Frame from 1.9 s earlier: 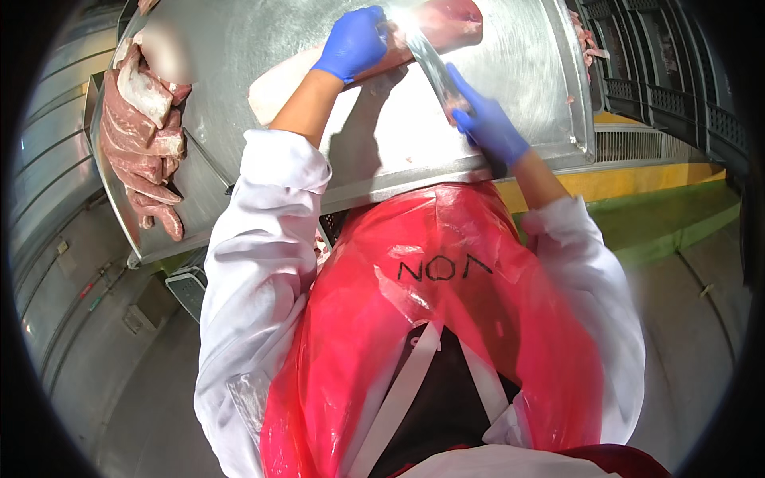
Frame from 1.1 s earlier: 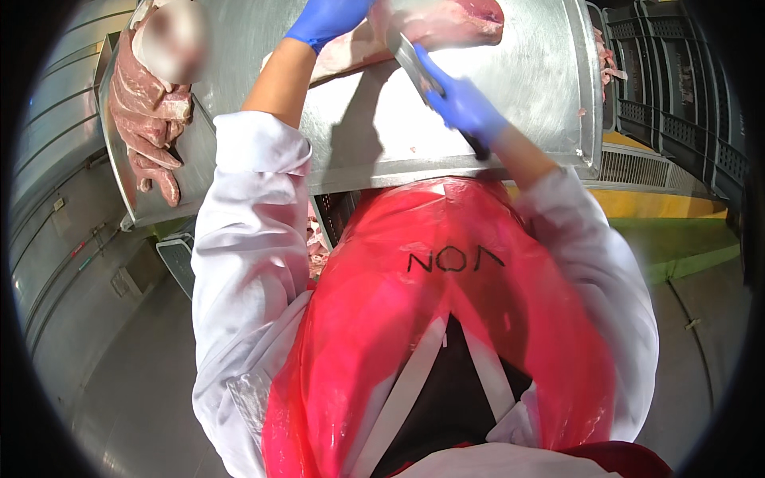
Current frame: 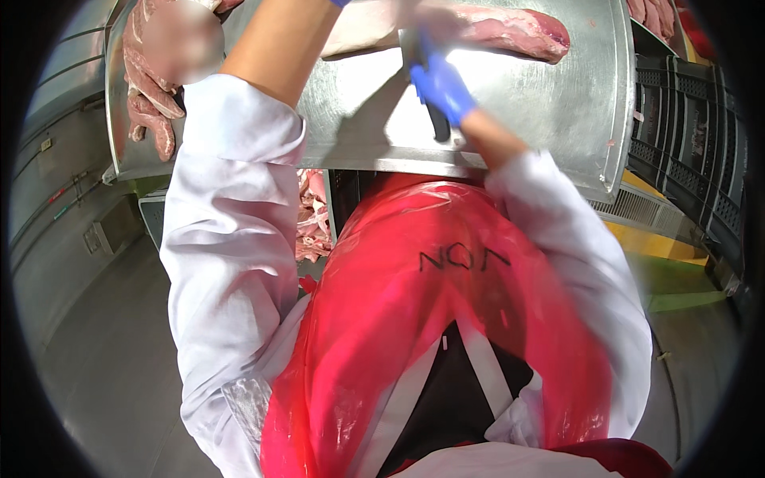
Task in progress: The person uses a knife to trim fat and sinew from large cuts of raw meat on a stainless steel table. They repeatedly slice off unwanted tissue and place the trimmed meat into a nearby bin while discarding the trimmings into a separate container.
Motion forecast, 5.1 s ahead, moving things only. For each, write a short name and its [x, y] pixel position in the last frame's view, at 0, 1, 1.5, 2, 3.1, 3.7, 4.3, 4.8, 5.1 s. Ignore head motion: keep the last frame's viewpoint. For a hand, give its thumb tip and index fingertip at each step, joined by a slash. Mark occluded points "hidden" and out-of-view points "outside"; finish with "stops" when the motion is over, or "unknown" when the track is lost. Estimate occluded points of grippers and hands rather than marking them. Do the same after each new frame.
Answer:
black-handled butcher knife: [415, 62] [347, 81] [323, 47] [415, 41] [432, 95] [338, 96] [368, 82] [426, 78] [457, 97]
long pork loin: [442, 29] [424, 27] [424, 27] [427, 30] [412, 28] stops
fatty strip of pork trimming: [404, 10] outside [308, 65] [321, 81] [268, 91] [297, 84] [300, 114] [290, 117] [300, 110]
right hand: [411, 69]/[421, 32] [351, 88]/[357, 46] [330, 63]/[329, 27] [411, 44]/[410, 5] [443, 115]/[430, 71] [353, 107]/[340, 84] [388, 91]/[365, 70] [440, 88]/[422, 67] [475, 119]/[462, 90]

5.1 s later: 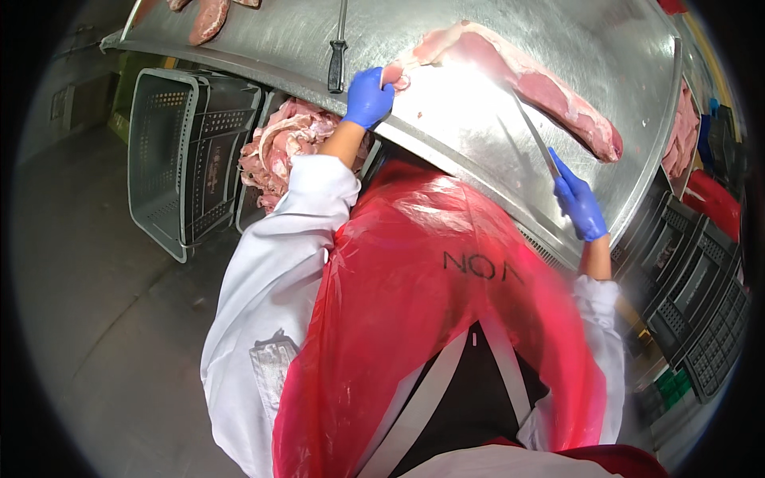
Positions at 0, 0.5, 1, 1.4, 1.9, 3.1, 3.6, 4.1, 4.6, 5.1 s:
black-handled butcher knife: [546, 155] [451, 80] [434, 132] [398, 92] [451, 122] [505, 104] [533, 131] [511, 122] [445, 79] [481, 83]
fatty strip of pork trimming: [396, 76] [380, 86] [392, 86] [392, 86] [406, 109] [342, 115] [385, 67] [416, 43] [418, 56] [434, 52]
left hand: [391, 87]/[384, 75] [354, 112]/[351, 114] [381, 112]/[380, 120] [394, 122]/[391, 126] [377, 131]/[375, 137] [304, 147]/[307, 147] [392, 72]/[402, 64] [397, 39]/[403, 23] [403, 53]/[391, 42] [418, 51]/[412, 38]
right hand: [554, 178]/[550, 152] [462, 100]/[457, 76] [454, 147]/[444, 124] [424, 113]/[415, 89] [477, 141]/[468, 114] [512, 118]/[509, 94] [541, 160]/[539, 136] [512, 139]/[514, 116] [455, 95]/[445, 92] [480, 91]/[480, 74]

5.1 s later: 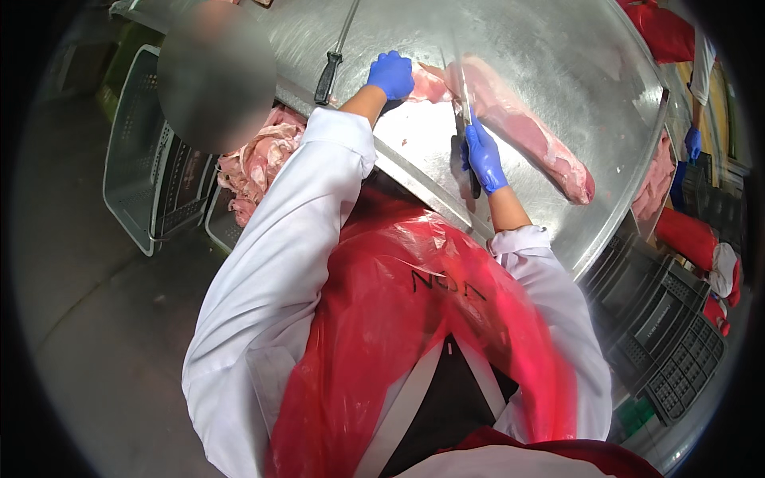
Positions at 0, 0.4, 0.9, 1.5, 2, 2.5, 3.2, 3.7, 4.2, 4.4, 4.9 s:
black-handled butcher knife: [467, 119] [454, 121] [415, 134] [479, 153] [535, 253] [547, 311] [558, 320] [573, 219] [591, 190] [571, 215] [552, 215]
fatty strip of pork trimming: [428, 84] [414, 99] [412, 109] [378, 95] [501, 95] [600, 209] hidden hidden hidden hidden hidden
small lean meat scrap: hidden hidden hidden [420, 96] [420, 96] [420, 96] [420, 96] [356, 104] hidden hidden hidden
left hand: [412, 80]/[409, 67] [403, 102]/[397, 94] [400, 120]/[402, 126] [361, 101]/[365, 99] [483, 109]/[485, 97] [601, 208]/[610, 192] [484, 149]/[485, 125] [357, 99]/[347, 96] [302, 122]/[294, 122] [277, 141]/[270, 144] [322, 166]/[323, 144]
right hand: [465, 127]/[468, 111] [457, 136]/[457, 117] [430, 156]/[425, 133] [490, 176]/[490, 151] [525, 272]/[536, 255] [537, 324]/[548, 313] [541, 334]/[551, 326] [567, 234]/[567, 225] [581, 199]/[604, 190] [565, 222]/[586, 208] [552, 219]/[576, 209]

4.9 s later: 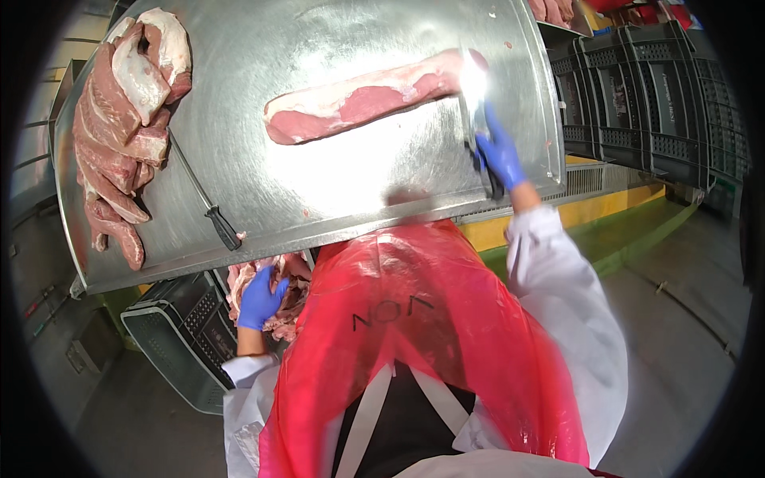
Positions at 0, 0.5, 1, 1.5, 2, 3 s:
black-handled butcher knife: [475, 119] [447, 88] [482, 69] [426, 76] [418, 81] [379, 105]
long pork loin: [374, 97] [371, 90] [395, 82] [371, 88] [367, 103] [360, 129]
left hand: [284, 278]/[271, 262] [342, 121]/[319, 98] [422, 47]/[402, 46] [396, 33]/[383, 41] [379, 22]/[376, 29] outside
right hand: [479, 122]/[489, 91] [451, 110]/[461, 80] [482, 82]/[490, 58] [432, 86]/[423, 59] [428, 90]/[414, 62] [382, 122]/[374, 89]

